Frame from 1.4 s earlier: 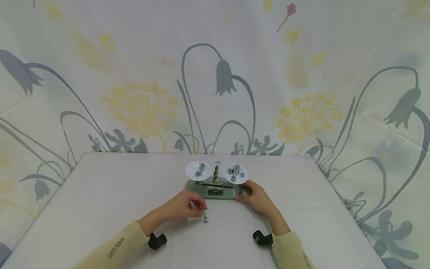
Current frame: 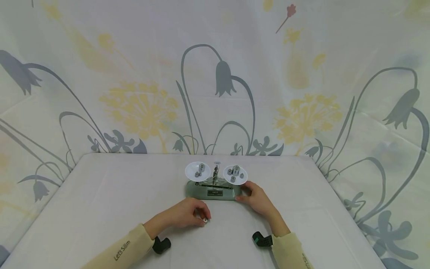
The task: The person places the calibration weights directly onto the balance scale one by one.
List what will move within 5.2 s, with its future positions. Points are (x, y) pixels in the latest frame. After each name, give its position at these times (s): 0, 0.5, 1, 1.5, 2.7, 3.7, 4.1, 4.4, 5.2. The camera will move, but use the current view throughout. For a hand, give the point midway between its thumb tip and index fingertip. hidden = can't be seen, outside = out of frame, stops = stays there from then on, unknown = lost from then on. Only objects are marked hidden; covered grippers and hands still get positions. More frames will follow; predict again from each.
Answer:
small silver calibration weight: (205, 220) (205, 220) (205, 220) (203, 216) (189, 201) (189, 183) (191, 178) (193, 177) (199, 175)
left hand: (209, 221) (209, 221) (208, 220) (206, 216) (194, 201) (191, 183) (194, 179) (195, 178) (200, 177)

